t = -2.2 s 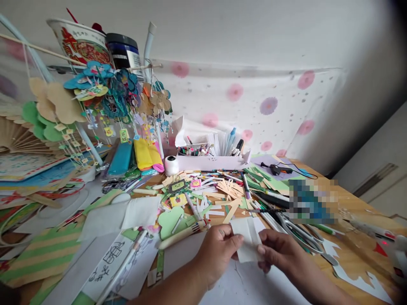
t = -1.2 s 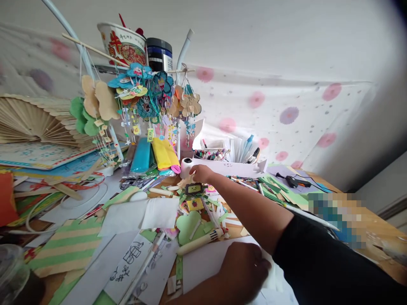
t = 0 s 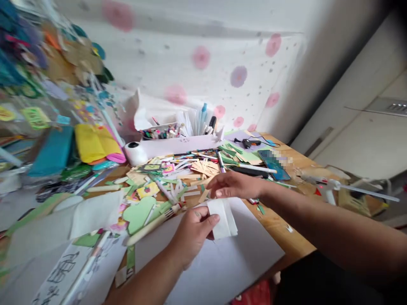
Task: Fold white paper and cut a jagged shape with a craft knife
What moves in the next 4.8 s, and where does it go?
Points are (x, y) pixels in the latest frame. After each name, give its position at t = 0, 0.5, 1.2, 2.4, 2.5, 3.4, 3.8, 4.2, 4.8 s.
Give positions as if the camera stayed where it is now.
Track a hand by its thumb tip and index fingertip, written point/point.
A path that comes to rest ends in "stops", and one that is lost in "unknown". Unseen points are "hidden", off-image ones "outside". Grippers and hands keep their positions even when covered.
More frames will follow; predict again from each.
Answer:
small folded white tissue: (223, 219) (239, 224) (240, 227) (240, 229) (240, 229) (233, 223) stops
left hand: (223, 215)/(222, 223) (219, 221)/(224, 217) (223, 225)/(234, 215) (223, 236)/(231, 224) (226, 237)/(233, 226) (219, 223)/(217, 226) (225, 230)/(227, 236) (239, 250)/(227, 254) (243, 270)/(235, 264)
right hand: (213, 194)/(208, 192) (243, 206)/(241, 207) (241, 212)/(236, 212) (240, 213)/(233, 207) (239, 213)/(234, 211) (240, 218)/(230, 207) (244, 198)/(239, 196) (206, 204)/(203, 208) (114, 211)/(112, 192)

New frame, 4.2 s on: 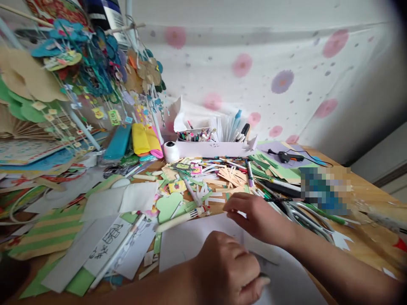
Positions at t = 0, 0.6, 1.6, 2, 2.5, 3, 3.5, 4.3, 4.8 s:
white foam board strip: (78, 252) (78, 252) (68, 266) (80, 235) (211, 240) (223, 220) (223, 224) (224, 230) (219, 236)
black craft knife: (280, 188) (280, 188) (280, 188) (280, 188) (280, 188) (280, 188) (278, 185) (295, 222) (286, 225)
left hand: (267, 278)/(250, 277) (267, 304)/(257, 292) unknown
right hand: (230, 213)/(227, 217) (149, 197)/(149, 180) (89, 239)/(87, 244) (98, 230)/(96, 239) (230, 240)/(211, 226) (304, 203)/(296, 202) (295, 190)/(293, 187) (303, 229)/(290, 219) unknown

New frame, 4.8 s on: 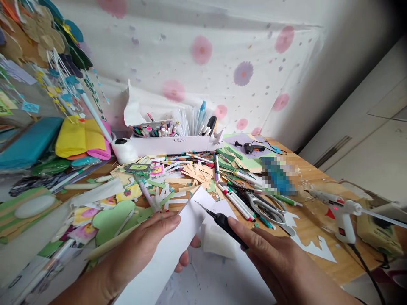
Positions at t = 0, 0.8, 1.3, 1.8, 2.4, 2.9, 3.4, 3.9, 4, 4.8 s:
white foam board strip: (170, 250) (167, 250) (167, 245) (190, 272) (189, 285) (66, 240) (48, 236) stops
small white foam board piece: hidden hidden hidden hidden (225, 251) (242, 218) (248, 233) (248, 231) (248, 231) (253, 235)
black craft knife: (241, 221) (225, 229) (246, 190) stops
left hand: (183, 214)/(193, 232) (179, 216)/(192, 233) (174, 208)/(197, 229) (197, 242)/(211, 298) (194, 248)/(217, 267) (110, 188)/(116, 177) unknown

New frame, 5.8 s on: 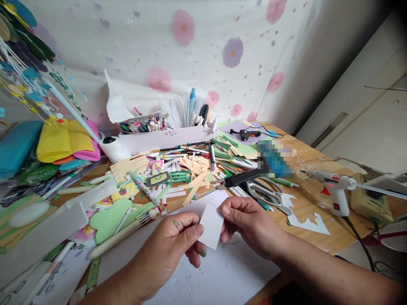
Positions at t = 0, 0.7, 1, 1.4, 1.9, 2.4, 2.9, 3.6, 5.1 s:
small white foam board piece: (211, 226) (207, 227) (207, 224) (207, 227) (200, 225) (190, 213) (186, 213) (191, 227) (193, 230)
black craft knife: (243, 177) (243, 177) (243, 177) (243, 177) (243, 177) (239, 180) (227, 219) (222, 231) (222, 235)
left hand: (206, 223)/(205, 241) (200, 216)/(207, 228) (194, 208)/(204, 221) (194, 211)/(207, 224) (205, 223)/(202, 225) (195, 211)/(192, 218) (190, 210)/(191, 229) (192, 226)/(186, 274) (193, 225)/(182, 279)
right hand: (220, 207)/(223, 224) (219, 221)/(216, 226) (219, 216)/(218, 225) (218, 220)/(214, 214) (229, 212)/(221, 209) (244, 182)/(236, 177) (226, 237)/(218, 209) (222, 251)/(215, 213) (225, 257)/(214, 217)

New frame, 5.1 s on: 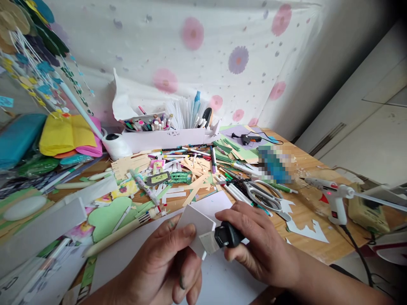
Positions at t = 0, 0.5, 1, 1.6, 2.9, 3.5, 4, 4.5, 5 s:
small white foam board piece: (197, 230) (206, 277) (196, 233) (201, 240) (199, 232) (201, 235) (202, 240) (200, 241) (201, 237)
black craft knife: (226, 236) (245, 194) (230, 246) (235, 235) (227, 250) (230, 250) (232, 251) (233, 242) (249, 214)
left hand: (197, 225)/(185, 278) (201, 252)/(207, 288) (203, 239)/(211, 249) (207, 246)/(213, 248) (203, 233)/(207, 237) (203, 237)/(208, 240) (203, 241)/(211, 244) (200, 241)/(204, 249) (202, 240)/(204, 253)
right hand: (228, 258)/(217, 218) (240, 212)/(230, 195) (237, 274)/(217, 230) (240, 253)/(222, 218) (241, 281)/(213, 241) (237, 276)/(216, 235) (238, 277)/(217, 234) (235, 266)/(220, 226) (245, 228)/(236, 203)

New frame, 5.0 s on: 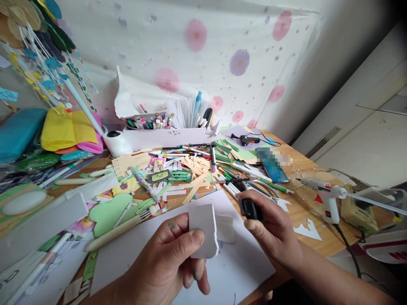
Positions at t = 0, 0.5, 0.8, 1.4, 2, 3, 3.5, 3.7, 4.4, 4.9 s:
small white foam board piece: (203, 230) (204, 229) (203, 229) (200, 229) (202, 238) (203, 243) (203, 244) (203, 244) (201, 230) (198, 226)
black craft knife: (249, 208) (232, 241) (232, 236) (231, 236) (230, 239) (227, 247) (228, 250) (227, 250) (231, 235) (242, 226)
right hand: (245, 222)/(237, 199) (240, 271)/(216, 233) (237, 261)/(219, 221) (241, 240)/(224, 244) (239, 242)/(223, 248) (237, 251)/(226, 259) (235, 252)/(227, 263) (235, 250)/(231, 267) (241, 250)/(224, 239) (247, 245)/(226, 219)

